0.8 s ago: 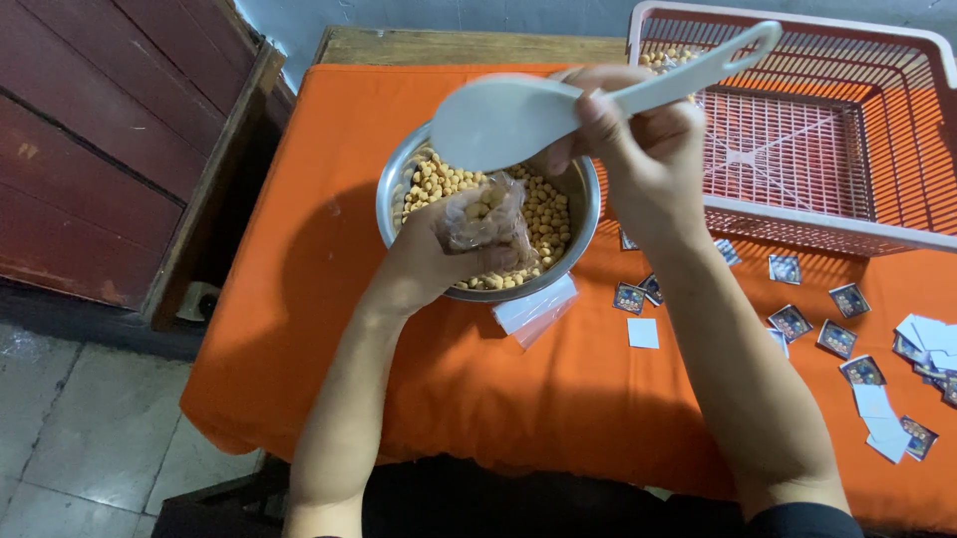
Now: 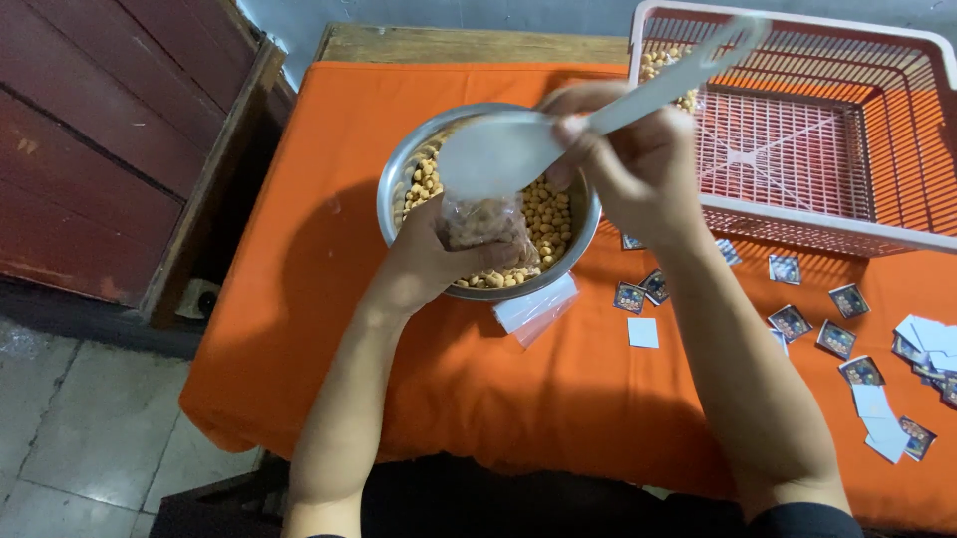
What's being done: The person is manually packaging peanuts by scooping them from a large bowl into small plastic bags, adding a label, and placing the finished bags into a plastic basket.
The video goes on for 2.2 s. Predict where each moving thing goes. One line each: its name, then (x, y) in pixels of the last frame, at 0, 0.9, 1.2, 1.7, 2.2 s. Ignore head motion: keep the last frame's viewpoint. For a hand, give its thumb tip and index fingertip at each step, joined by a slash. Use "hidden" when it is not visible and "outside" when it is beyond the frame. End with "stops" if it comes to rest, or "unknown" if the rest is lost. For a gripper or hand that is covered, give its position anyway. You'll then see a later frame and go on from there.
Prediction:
white plastic rice spoon: (576, 129) (552, 165) (557, 148) stops
small clear plastic bag of peanuts: (484, 226) (477, 218) (488, 227) (468, 237) (479, 230)
left hand: (516, 252)/(505, 211) (531, 262)/(517, 200) (514, 254)/(511, 200) (519, 262)/(522, 219) (519, 257)/(514, 213)
right hand: (562, 124)/(552, 119) (549, 174)/(537, 133) (527, 202)/(517, 191) (466, 241)/(461, 228) (518, 222)/(472, 180)

